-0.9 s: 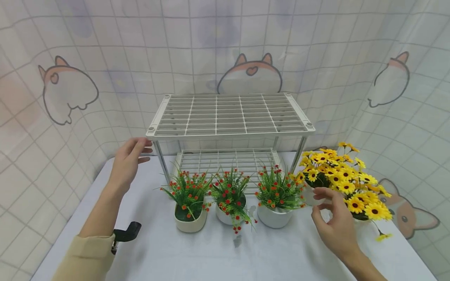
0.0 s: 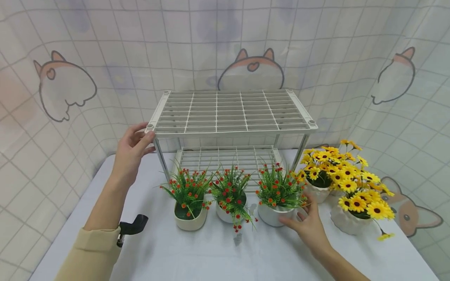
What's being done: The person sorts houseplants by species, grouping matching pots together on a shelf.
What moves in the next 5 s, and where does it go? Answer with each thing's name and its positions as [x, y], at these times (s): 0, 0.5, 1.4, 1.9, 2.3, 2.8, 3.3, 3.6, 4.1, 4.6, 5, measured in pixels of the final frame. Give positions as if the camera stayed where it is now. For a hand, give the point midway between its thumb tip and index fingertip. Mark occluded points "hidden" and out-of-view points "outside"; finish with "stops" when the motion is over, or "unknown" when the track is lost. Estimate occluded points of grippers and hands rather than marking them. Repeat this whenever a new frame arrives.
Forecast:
red-flowered plant in large white pot: [278, 200] [278, 200] [291, 195] [292, 176] [277, 146] [237, 101] [198, 84] [186, 78] stops
right hand: [290, 200] [275, 197] [287, 194] [286, 177] [270, 149] [236, 110] [202, 94] [191, 88] [186, 89] [188, 88] [196, 102]

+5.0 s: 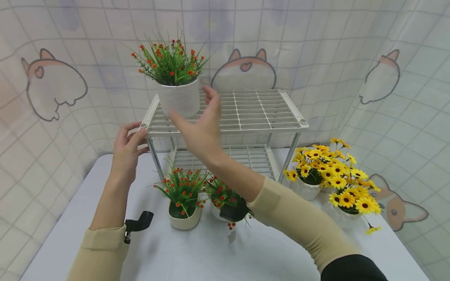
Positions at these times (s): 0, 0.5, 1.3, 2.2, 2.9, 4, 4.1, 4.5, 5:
red-flowered plant in small round white pot: [223, 199] [223, 199] [223, 199] [226, 193] [232, 188] [261, 119] [259, 107] [245, 80] [233, 76]
right hand: [189, 101] [236, 149] [247, 197] [232, 198] [231, 193] [256, 130] [256, 118] [244, 92] [228, 90]

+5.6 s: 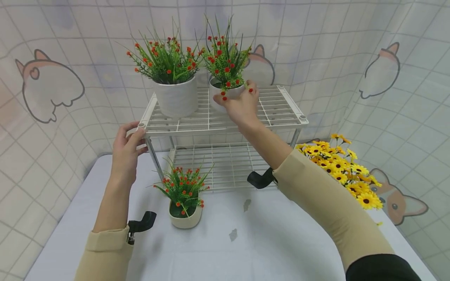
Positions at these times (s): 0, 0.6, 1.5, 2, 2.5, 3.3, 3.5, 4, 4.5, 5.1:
red-flowered plant in cream oval pot: [184, 199] [184, 199] [184, 199] [184, 199] [185, 199] [192, 198] [191, 198] [196, 198] [210, 195] [238, 186]
right hand: [230, 89] [239, 104] [222, 180] [198, 206] [196, 204] [197, 203] [194, 202] [199, 203] [213, 200] [239, 192]

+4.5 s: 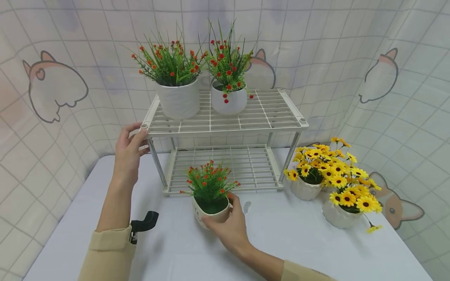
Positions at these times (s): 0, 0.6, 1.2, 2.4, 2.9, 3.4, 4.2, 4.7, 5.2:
red-flowered plant in cream oval pot: [210, 196] [238, 187] [282, 161] [283, 85] [273, 80] stops
right hand: [213, 201] [240, 193] [279, 172] [281, 96] [271, 92] [276, 92] [327, 137] [340, 168] [370, 201]

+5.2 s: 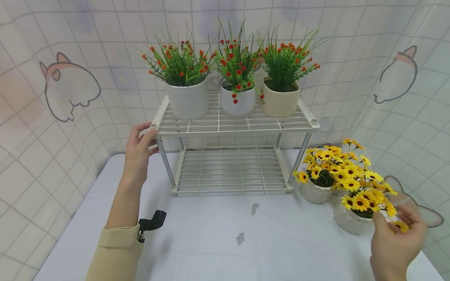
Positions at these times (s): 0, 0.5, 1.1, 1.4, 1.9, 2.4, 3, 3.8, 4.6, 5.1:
yellow sunflowers in white pot: [360, 203] [360, 203] [360, 203] [360, 204] [360, 204] [351, 210] [307, 198] [240, 174] [198, 163] [192, 162]

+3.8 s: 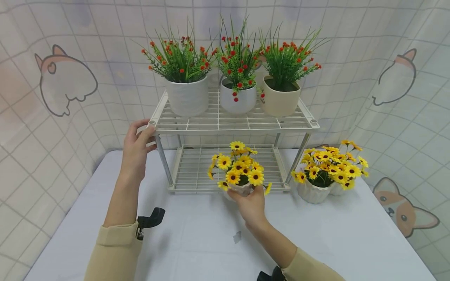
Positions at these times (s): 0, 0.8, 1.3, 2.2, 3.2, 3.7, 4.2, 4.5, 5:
yellow sunflowers in white pot: [239, 173] [196, 161] [190, 160] stops
yellow sunflowers in ribbed white pot: [316, 176] [316, 176] [316, 176] [316, 176] [316, 176] [317, 175] [317, 177] [316, 180] [307, 190]
right hand: [238, 180] [201, 167] [196, 165] [234, 190] [315, 193] [314, 186] [315, 186] [317, 190] [307, 199]

